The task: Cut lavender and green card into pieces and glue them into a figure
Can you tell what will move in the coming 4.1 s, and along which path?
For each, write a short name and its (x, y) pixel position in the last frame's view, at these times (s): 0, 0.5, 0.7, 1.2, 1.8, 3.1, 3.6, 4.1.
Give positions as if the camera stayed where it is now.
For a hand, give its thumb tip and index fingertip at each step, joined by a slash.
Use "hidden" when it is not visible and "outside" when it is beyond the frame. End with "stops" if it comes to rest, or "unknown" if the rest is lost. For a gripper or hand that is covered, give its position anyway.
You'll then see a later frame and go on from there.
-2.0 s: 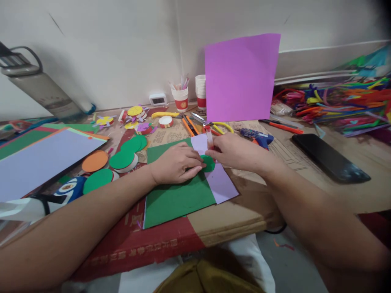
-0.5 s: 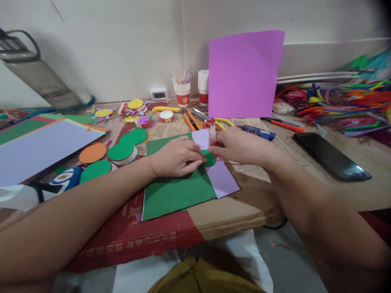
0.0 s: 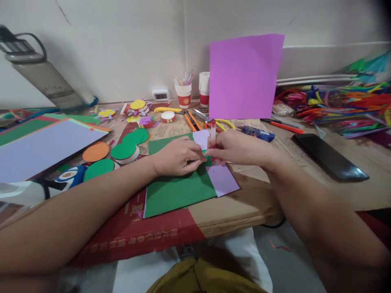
white pen with red ends: (213, 138) (215, 126) (212, 128) (207, 133) (206, 134) (225, 118) (220, 125) (221, 122)
left hand: (201, 162)/(205, 165) (205, 168)/(207, 165) (204, 163)/(206, 164) (199, 162)/(201, 164) (199, 162)/(201, 164) (198, 159)/(207, 160) (201, 161)/(205, 164) (200, 166)/(209, 163)
right hand: (209, 152)/(215, 161) (204, 132)/(206, 140) (202, 135)/(206, 144) (200, 139)/(202, 146) (198, 142)/(201, 150) (210, 123)/(209, 131) (207, 132)/(208, 139) (207, 128)/(208, 137)

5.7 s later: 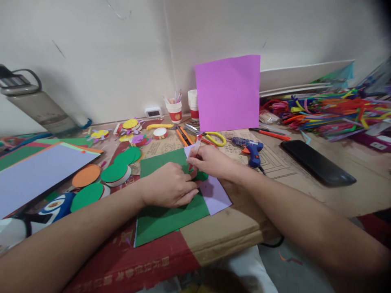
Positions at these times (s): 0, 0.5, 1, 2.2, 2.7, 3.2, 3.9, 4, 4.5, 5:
white pen with red ends: (195, 151) (195, 150) (200, 144) (196, 161) (195, 163) (197, 162) (198, 160) (198, 160) (200, 160) (201, 159)
right hand: (189, 161)/(193, 169) (190, 158)/(194, 166) (192, 151)/(194, 159) (189, 171)/(189, 176) (189, 171)/(192, 175) (190, 172)/(191, 178) (190, 174)/(195, 180) (191, 174)/(195, 180) (196, 174)/(201, 180) (198, 173)/(202, 179)

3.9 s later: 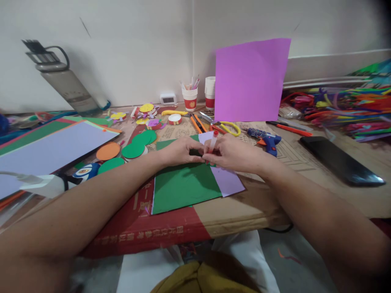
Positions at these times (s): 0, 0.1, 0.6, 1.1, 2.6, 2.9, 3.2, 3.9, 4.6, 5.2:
white pen with red ends: (212, 144) (212, 144) (214, 144) (216, 143) (217, 143) (218, 142) (220, 142) (223, 138) (218, 143) (216, 143)
left hand: (205, 162)/(206, 159) (205, 162)/(206, 159) (205, 162)/(208, 159) (205, 163)/(209, 162) (205, 164)/(209, 166) stops
right hand: (204, 157)/(207, 163) (204, 157)/(208, 163) (209, 157)/(213, 164) (211, 156)/(215, 163) (214, 158)/(217, 164) (214, 158)/(218, 164) (217, 157)/(225, 164) (220, 150)/(230, 157) (214, 159)/(220, 166) (210, 154)/(213, 161)

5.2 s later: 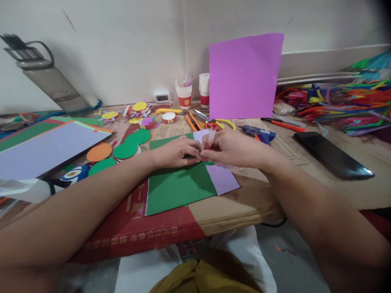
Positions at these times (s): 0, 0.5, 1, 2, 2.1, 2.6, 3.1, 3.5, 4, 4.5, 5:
white pen with red ends: (210, 141) (208, 144) (210, 143) (212, 144) (211, 144) (208, 144) (208, 145) (221, 121) stops
green card circle: (208, 160) (207, 160) (208, 160) (207, 160) (207, 160) (208, 159) (208, 158) (208, 156) (212, 168) (214, 176) (214, 176)
lavender card sheet: (218, 168) (218, 168) (218, 168) (218, 168) (218, 168) (218, 168) (218, 168) (218, 168) (218, 168) (218, 168) (213, 158)
left hand: (200, 162)/(204, 164) (200, 162)/(202, 164) (200, 162)/(203, 165) (200, 162)/(204, 165) (200, 162)/(204, 165) (201, 162)/(200, 165) (201, 162)/(202, 165) (201, 163)/(207, 163) (204, 174)/(212, 174) (207, 166)/(214, 161) (194, 143)/(189, 133)
right hand: (204, 153)/(207, 159) (204, 158)/(207, 162) (206, 156)/(214, 163) (206, 159)/(216, 164) (206, 158)/(212, 163) (202, 158)/(206, 163) (202, 158)/(205, 163) (204, 134)/(207, 142) (207, 126)/(209, 133) (208, 126)/(209, 133) (215, 121)/(215, 129)

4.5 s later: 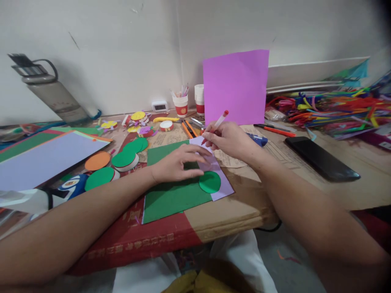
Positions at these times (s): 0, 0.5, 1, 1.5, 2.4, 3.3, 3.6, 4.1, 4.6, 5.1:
green card circle: (210, 181) (210, 181) (203, 167) (204, 164) stops
green card sheet: (175, 181) (175, 181) (171, 164) (170, 161) stops
lavender card sheet: (211, 164) (209, 164) (202, 152) stops
left hand: (203, 172)/(210, 167) (191, 150)/(186, 140) (185, 139)/(182, 129) (199, 164)/(199, 162) (202, 171)/(203, 171) (204, 173)/(206, 171) (201, 168)/(203, 170) (194, 162)/(203, 166) (195, 170)/(203, 174) (196, 175)/(208, 172)
right hand: (203, 134)/(205, 141) (210, 129)/(210, 137) (208, 131)/(211, 141) (211, 125)/(211, 133) (205, 133)/(205, 139) stops

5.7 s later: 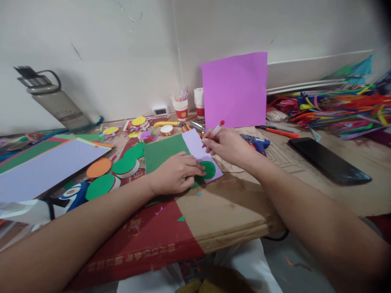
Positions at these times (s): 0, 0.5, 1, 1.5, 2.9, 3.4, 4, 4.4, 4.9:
white pen with red ends: (213, 133) (208, 147) (209, 146) (212, 137) (211, 138) (205, 143) (204, 145) (205, 145) (207, 143)
left hand: (194, 175)/(207, 177) (193, 175)/(205, 178) (185, 163)/(197, 169) (195, 176)/(206, 180) (194, 177)/(207, 180) (197, 178)/(207, 181) (195, 178)/(206, 181) (196, 177)/(207, 181) (192, 179)/(206, 180)
right hand: (203, 142)/(204, 147) (201, 156)/(202, 162) (202, 157)/(201, 163) (203, 146)/(205, 153) (203, 146)/(205, 153) (200, 151)/(201, 158) (199, 153)/(199, 160) (202, 152)/(203, 159) (204, 151)/(207, 159)

